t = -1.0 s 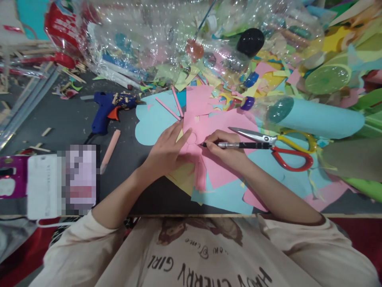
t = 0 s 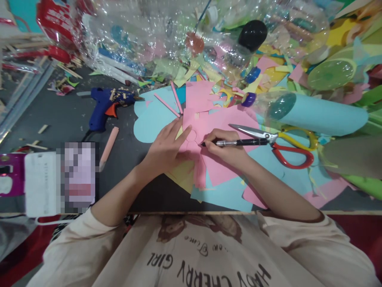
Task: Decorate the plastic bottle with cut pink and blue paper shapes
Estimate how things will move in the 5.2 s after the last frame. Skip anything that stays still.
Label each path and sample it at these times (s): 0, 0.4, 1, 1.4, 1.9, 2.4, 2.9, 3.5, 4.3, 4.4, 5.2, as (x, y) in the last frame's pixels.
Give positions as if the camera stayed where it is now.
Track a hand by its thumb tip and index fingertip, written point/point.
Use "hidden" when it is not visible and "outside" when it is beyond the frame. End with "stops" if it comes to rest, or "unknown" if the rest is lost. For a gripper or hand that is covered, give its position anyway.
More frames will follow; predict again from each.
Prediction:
black pen: (233, 143) (236, 144) (235, 146) (235, 145) (235, 146) (231, 149) (231, 151) (238, 140) (245, 136) (244, 136) (235, 138)
left hand: (191, 155)/(192, 128) (194, 153)/(190, 125) (193, 153)/(189, 125) (194, 154)/(189, 125) (193, 154)/(189, 126) (192, 152)/(189, 126) (192, 153)/(189, 125) (194, 153)/(189, 122) (193, 159)/(204, 153) (194, 159)/(204, 151) (195, 165)/(203, 156)
right hand: (207, 144)/(211, 149) (208, 141)/(209, 148) (207, 145)/(210, 151) (207, 146)/(211, 152) (207, 148)/(212, 154) (205, 151)/(210, 159) (204, 154)/(209, 161) (210, 137)/(212, 143) (216, 125)/(215, 130) (215, 126)/(216, 132) (205, 137)/(211, 147)

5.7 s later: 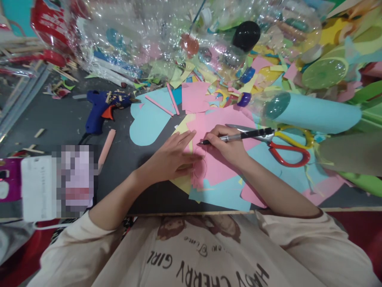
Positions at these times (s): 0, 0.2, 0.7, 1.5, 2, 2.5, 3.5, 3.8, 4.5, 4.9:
black pen: (235, 137) (233, 136) (230, 138) (231, 139) (234, 138) (235, 138) (243, 133) (244, 137) (238, 138) (238, 138)
right hand: (203, 136)/(210, 146) (203, 140)/(213, 149) (202, 143)/(213, 151) (203, 138)/(211, 147) (206, 132)/(212, 143) (207, 130)/(213, 142) (211, 126)/(216, 138) (212, 128)/(215, 140) (207, 135)/(217, 146) (209, 136)/(218, 147)

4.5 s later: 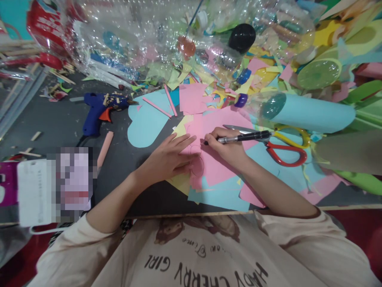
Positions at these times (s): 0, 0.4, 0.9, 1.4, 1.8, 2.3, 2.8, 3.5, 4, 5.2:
black pen: (236, 139) (236, 139) (237, 138) (241, 135) (241, 133) (236, 135) (236, 135) (239, 133) (238, 133) (245, 134)
right hand: (205, 136)/(215, 147) (207, 137)/(216, 147) (207, 134)/(217, 146) (210, 127)/(217, 141) (208, 127)/(215, 138) (206, 132)/(210, 141) (207, 133)/(213, 142) (208, 130)/(214, 139) (207, 131)/(213, 140) (214, 123)/(206, 130)

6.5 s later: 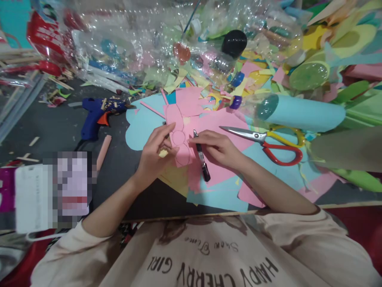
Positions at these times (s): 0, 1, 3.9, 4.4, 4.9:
black pen: (202, 156) (192, 175) stops
pink paper piece with bow drawing: (178, 136) (172, 146) (171, 148) stops
red and yellow scissors: (264, 139) (264, 139) (222, 173) stops
left hand: (179, 148)/(178, 126) (191, 155)/(182, 167) (177, 141)/(178, 151) (177, 142)/(178, 148) (173, 140)/(174, 150)
right hand: (203, 144)/(187, 143) (199, 149)/(199, 157) (215, 183)/(219, 189) (216, 182)/(218, 188) unknown

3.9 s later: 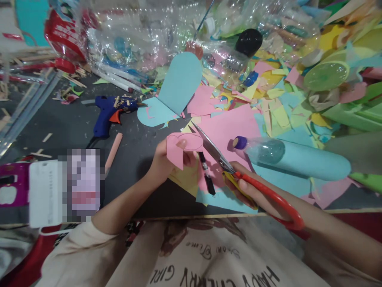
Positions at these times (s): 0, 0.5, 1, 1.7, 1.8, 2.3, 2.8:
left hand: (191, 139)/(190, 150) (190, 140)/(190, 146) (187, 138)/(186, 148) (186, 134)/(179, 149) (183, 134)/(180, 151) (187, 138)/(182, 154) (188, 139)/(185, 158)

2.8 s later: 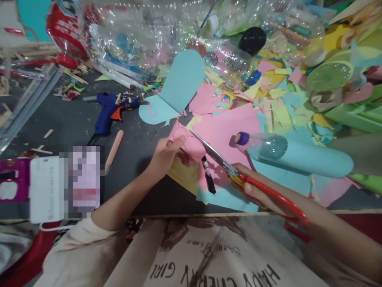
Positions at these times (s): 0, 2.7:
left hand: (190, 137)/(186, 156) (202, 148)/(197, 165)
right hand: (238, 186)/(225, 184) (233, 177)/(218, 190)

